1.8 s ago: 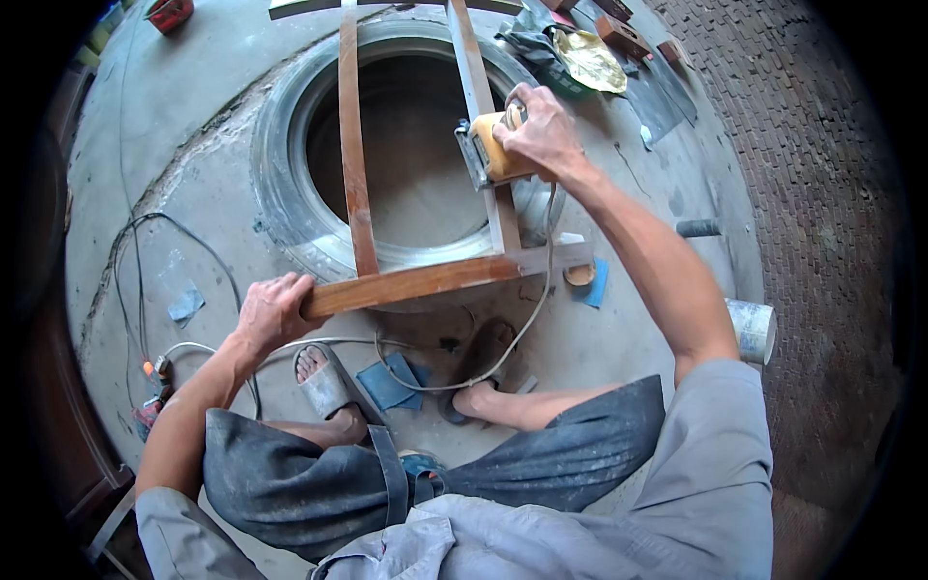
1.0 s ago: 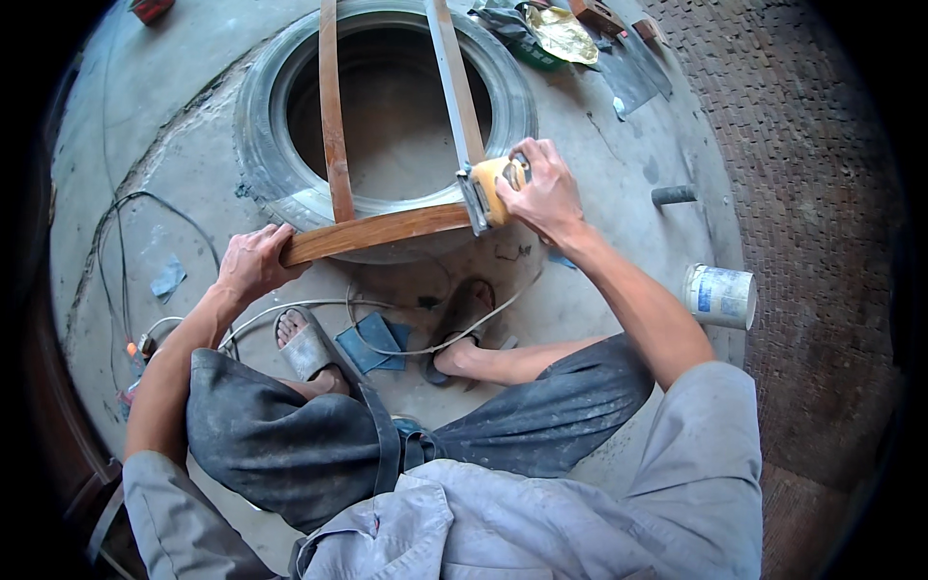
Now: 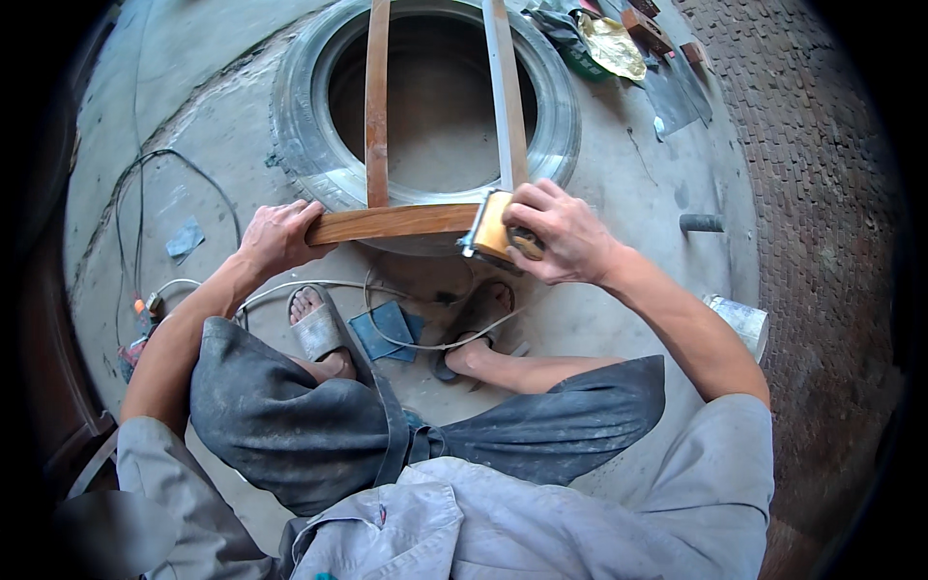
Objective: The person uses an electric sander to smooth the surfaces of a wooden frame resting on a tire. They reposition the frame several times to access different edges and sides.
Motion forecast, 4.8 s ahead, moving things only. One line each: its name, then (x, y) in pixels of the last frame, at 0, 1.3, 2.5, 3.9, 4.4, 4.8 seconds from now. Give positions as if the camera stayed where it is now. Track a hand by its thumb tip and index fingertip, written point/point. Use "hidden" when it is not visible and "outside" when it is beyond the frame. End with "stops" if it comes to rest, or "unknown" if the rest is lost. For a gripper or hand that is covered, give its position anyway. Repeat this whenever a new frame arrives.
yellow electric sander: (499, 229) (507, 229) (543, 231) (564, 193) (551, 189) (556, 191)
right hand: (519, 249)/(513, 222) (528, 248)/(523, 221) (556, 246)/(560, 222) (572, 178)/(599, 168) (559, 175)/(587, 159) (565, 175)/(592, 161)

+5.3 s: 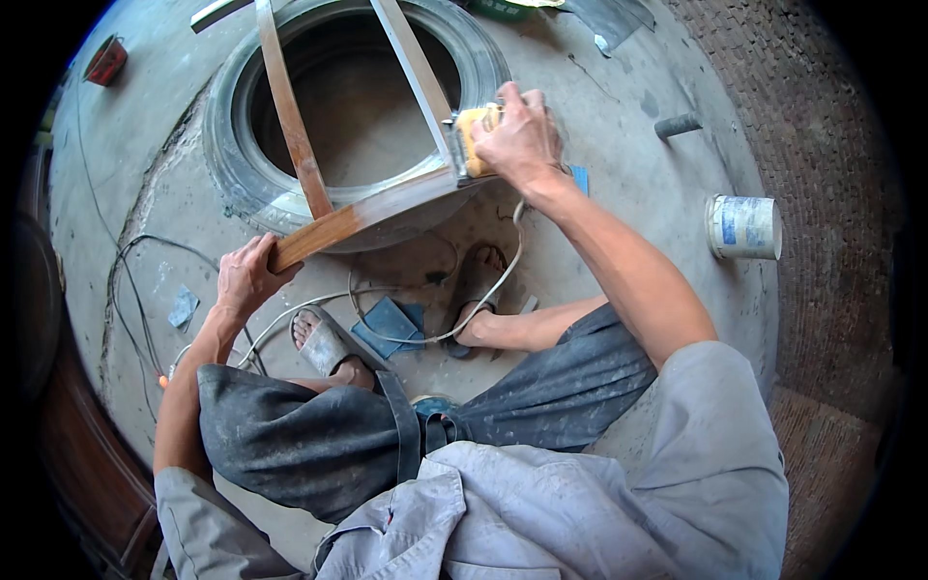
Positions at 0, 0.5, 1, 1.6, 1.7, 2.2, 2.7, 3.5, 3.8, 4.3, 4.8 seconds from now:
yellow electric sander: (476, 144) (471, 144) (516, 136) (546, 128) (534, 132) (540, 130) (527, 141) (549, 161) (445, 205) (566, 172) (552, 169)
right hand: (478, 125)/(503, 99) (471, 128)/(495, 101) (521, 122)/(541, 96) (549, 108)/(572, 91) (539, 114)/(562, 95) (546, 110)/(568, 94) (529, 124)/(550, 99) (563, 157)/(584, 145) (454, 215)/(465, 187) (579, 179)/(578, 155) (575, 182)/(568, 161)

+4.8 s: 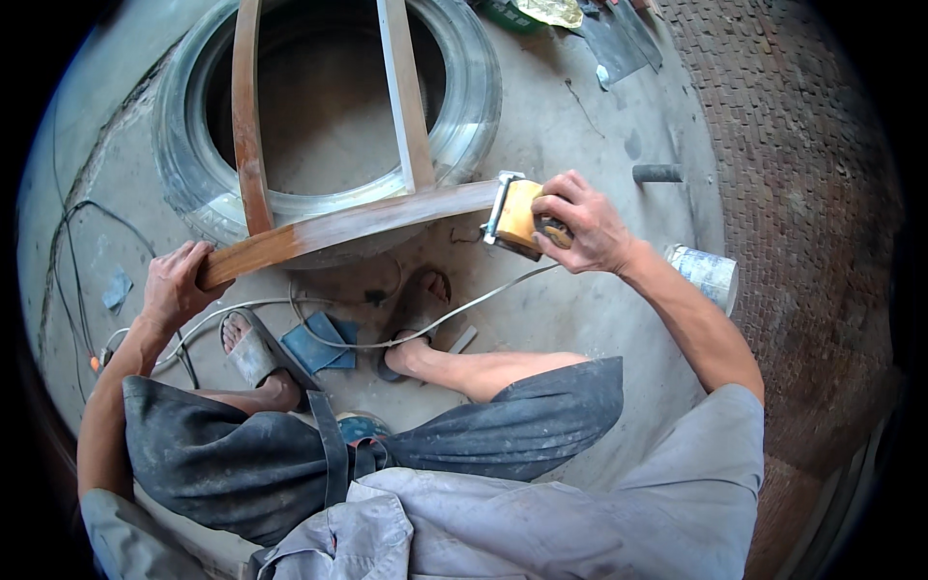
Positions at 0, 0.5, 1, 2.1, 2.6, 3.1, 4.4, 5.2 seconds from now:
yellow electric sander: (522, 216) (466, 219) (509, 187) (371, 224) (279, 246) (248, 268) (187, 281) (188, 289)
wooden frame: (345, 225) (347, 224) (352, 223) (353, 218) (336, 238) (374, 191) (367, 207) (351, 206)
left hand: (221, 283)/(210, 255) (220, 282)/(209, 255) (226, 279)/(214, 251) (241, 274)/(225, 245) (254, 219)/(252, 190) (270, 241)/(231, 206) (193, 268)/(178, 250) (186, 277)/(174, 259)
right hand: (544, 234)/(542, 212) (496, 238)/(487, 212) (528, 177)/(523, 149) (386, 223)/(379, 188) (277, 259)/(278, 180) (486, 141)/(499, 127) (490, 132)/(492, 138) (488, 132)/(489, 137)

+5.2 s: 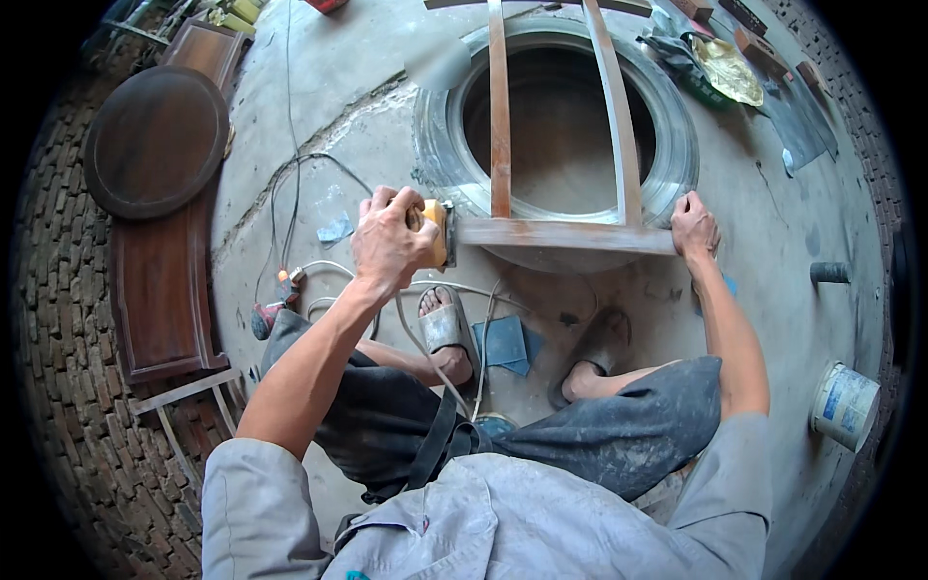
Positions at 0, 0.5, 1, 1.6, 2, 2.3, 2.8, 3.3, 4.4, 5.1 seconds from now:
yellow electric sander: (426, 233) (509, 239) (425, 236) (425, 236) (463, 228) (438, 229) (401, 234) (453, 230) (457, 225) (507, 239)
wooden frame: (566, 235) (581, 234) (576, 234) (582, 233) (588, 231) (587, 233) (576, 232) (591, 233) (592, 229) (545, 238)
left hand: (430, 223)/(422, 209) (525, 225)/(518, 208) (423, 224)/(414, 207) (428, 226)/(422, 212) (470, 224)/(460, 207) (448, 223)/(439, 208) (401, 219)/(393, 206) (459, 222)/(450, 206) (469, 214)/(455, 202) (468, 204)/(470, 182)
right hand: (683, 197)/(684, 203) (687, 199)/(689, 206) (687, 198)/(689, 205) (688, 198)/(691, 206) (689, 197)/(691, 203) (689, 199)/(692, 205) (685, 198)/(687, 204) (691, 199)/(693, 206) (686, 198)/(693, 197) (535, 250)/(518, 191)

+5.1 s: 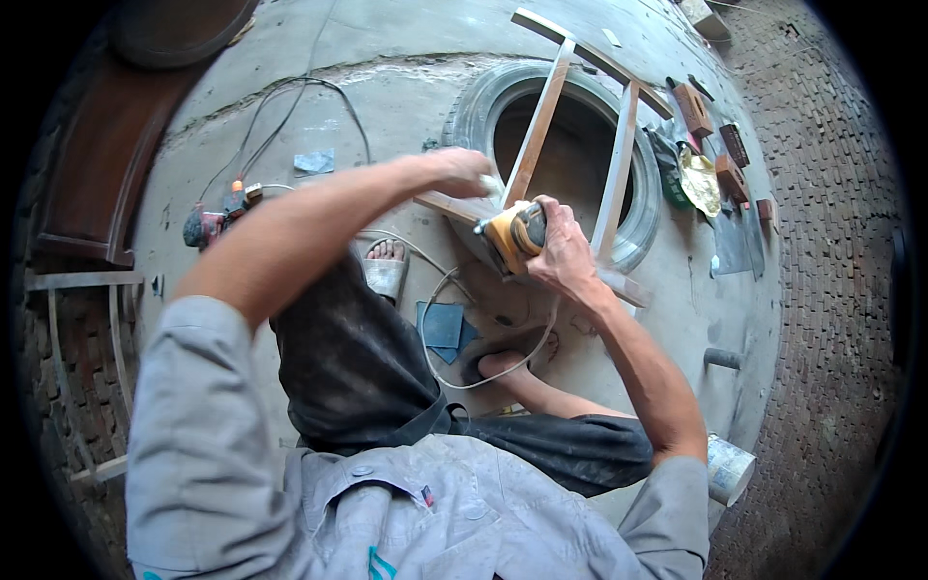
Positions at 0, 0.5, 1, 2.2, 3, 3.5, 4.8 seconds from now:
yellow electric sander: (513, 238) (557, 252) (565, 259) (463, 213) (509, 238) (526, 249) (527, 173)
left hand: (491, 194)/(492, 176) (444, 222)/(450, 192) (443, 220)/(444, 189) (436, 220)/(440, 194) (464, 179)/(455, 188) stops
right hand: (533, 256)/(544, 203) (572, 259)/(586, 227) (589, 240)/(582, 231) (476, 235)/(473, 191) (524, 261)/(529, 221) (531, 270)/(549, 236) (530, 165)/(558, 144)

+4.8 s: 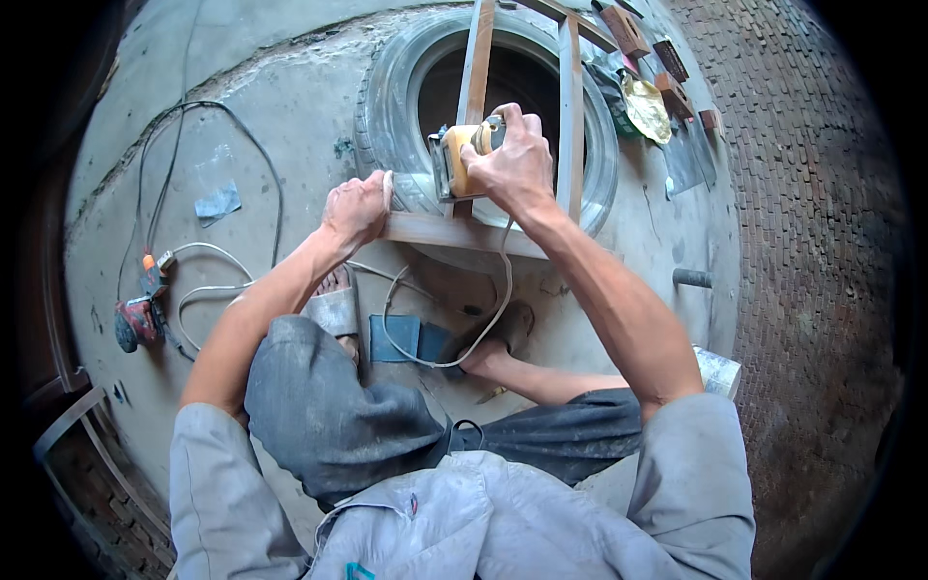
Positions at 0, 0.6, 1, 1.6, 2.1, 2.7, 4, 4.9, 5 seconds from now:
yellow electric sander: (467, 161) (481, 154) (472, 182) (487, 82) (493, 28) (469, 140) (472, 95) (489, 55) (490, 39)
right hand: (469, 151)/(498, 117) (481, 143)/(517, 121) (478, 170)/(510, 143) (489, 64)/(517, 40) (488, 6)/outside (472, 130)/(501, 98) (468, 73)/(501, 50) (482, 36)/(514, 14) (481, 18)/outside

